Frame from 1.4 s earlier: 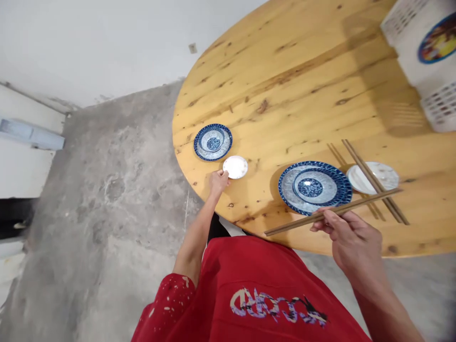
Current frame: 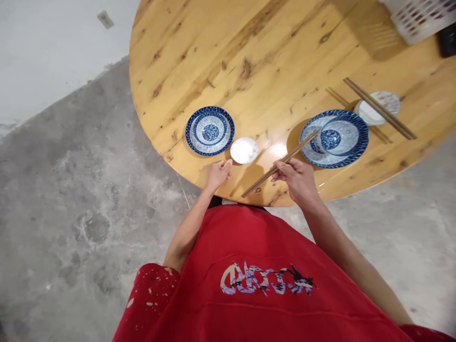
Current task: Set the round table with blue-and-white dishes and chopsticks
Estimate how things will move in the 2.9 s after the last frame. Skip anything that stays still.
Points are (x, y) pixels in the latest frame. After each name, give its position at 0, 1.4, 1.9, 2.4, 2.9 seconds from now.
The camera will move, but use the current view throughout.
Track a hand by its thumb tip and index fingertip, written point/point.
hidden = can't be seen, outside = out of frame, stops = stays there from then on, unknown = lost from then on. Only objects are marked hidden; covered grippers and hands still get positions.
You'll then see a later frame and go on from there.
pair of wooden chopsticks: (281, 163) (241, 152) stops
left hand: (230, 161)/(229, 172) (232, 179)/(233, 185) (235, 176)/(236, 181) (235, 173)/(236, 180) (230, 169)/(235, 179)
right hand: (274, 162)/(276, 167) (259, 128)/(259, 126) (250, 124)/(251, 127) (251, 126)/(251, 128) (254, 123)/(255, 122)

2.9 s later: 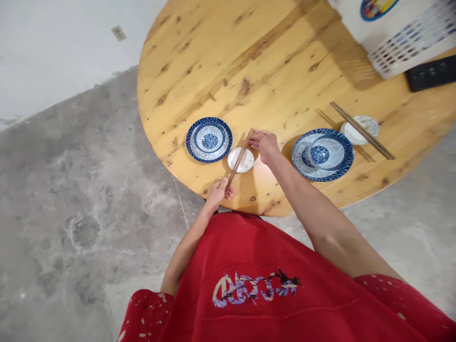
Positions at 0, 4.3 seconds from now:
left hand: (227, 177)/(232, 186) outside

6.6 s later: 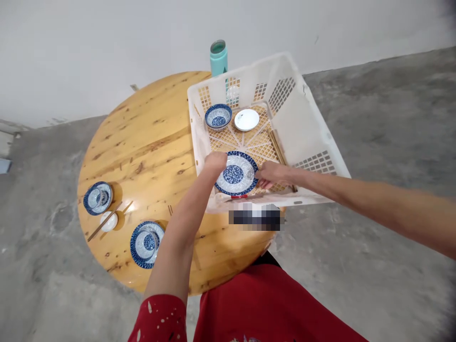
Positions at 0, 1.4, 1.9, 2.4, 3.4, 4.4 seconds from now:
large blue-and-white plate: (235, 174) (243, 168) (228, 306) outside outside outside
left hand: (221, 166)/(223, 162) (218, 159)/(218, 155) (216, 220)/(220, 230) outside outside (3, 283)/(14, 286)
right hand: (253, 180)/(254, 183) (259, 167)/(268, 171) unknown

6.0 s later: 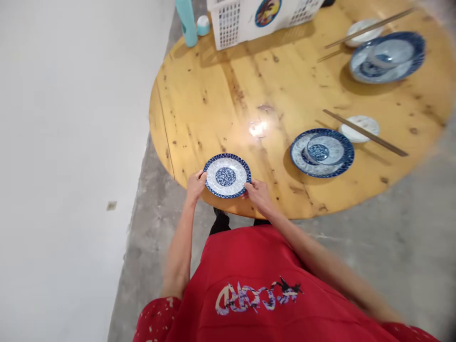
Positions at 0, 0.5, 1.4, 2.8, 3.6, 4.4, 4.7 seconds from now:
large blue-and-white plate: (227, 176) (215, 160) (214, 157) (214, 154) (212, 152) stops
left hand: (207, 173)/(203, 181) (198, 157)/(200, 159) (197, 157)/(196, 163) (199, 156)/(197, 161) (198, 154)/(195, 159) (195, 153)/(193, 159) (190, 156)/(191, 162)
right hand: (244, 185)/(243, 186) (228, 173)/(226, 172) (225, 172)/(224, 171) (224, 170)/(223, 169) (223, 169)/(221, 167) (219, 168)/(218, 167) (222, 172)/(220, 175)

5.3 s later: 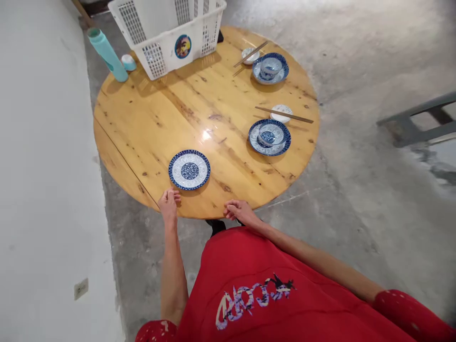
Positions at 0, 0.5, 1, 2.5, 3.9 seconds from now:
left hand: (173, 190)/(176, 189) (190, 214)/(191, 211) (301, 198)/(298, 197) (357, 63)/(355, 66) outside
right hand: (226, 207)/(226, 206) (245, 205)/(243, 203) (338, 197)/(326, 195) (366, 63)/(360, 76) outside/(312, 2)

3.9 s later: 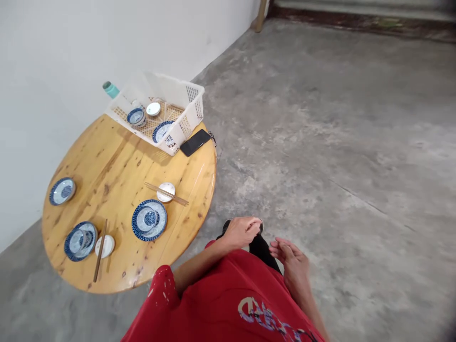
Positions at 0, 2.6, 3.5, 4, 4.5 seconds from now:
small blue-and-white dish: (136, 116) (135, 118) (127, 101) (127, 101) (175, 226)
left hand: (257, 226)/(263, 226) (138, 126)/(139, 129) (129, 113)/(128, 118) (125, 117)/(132, 123) (173, 242)/(181, 237)
right hand: (277, 239)/(277, 239) (144, 116)/(144, 120) (138, 101)/(136, 100) unknown

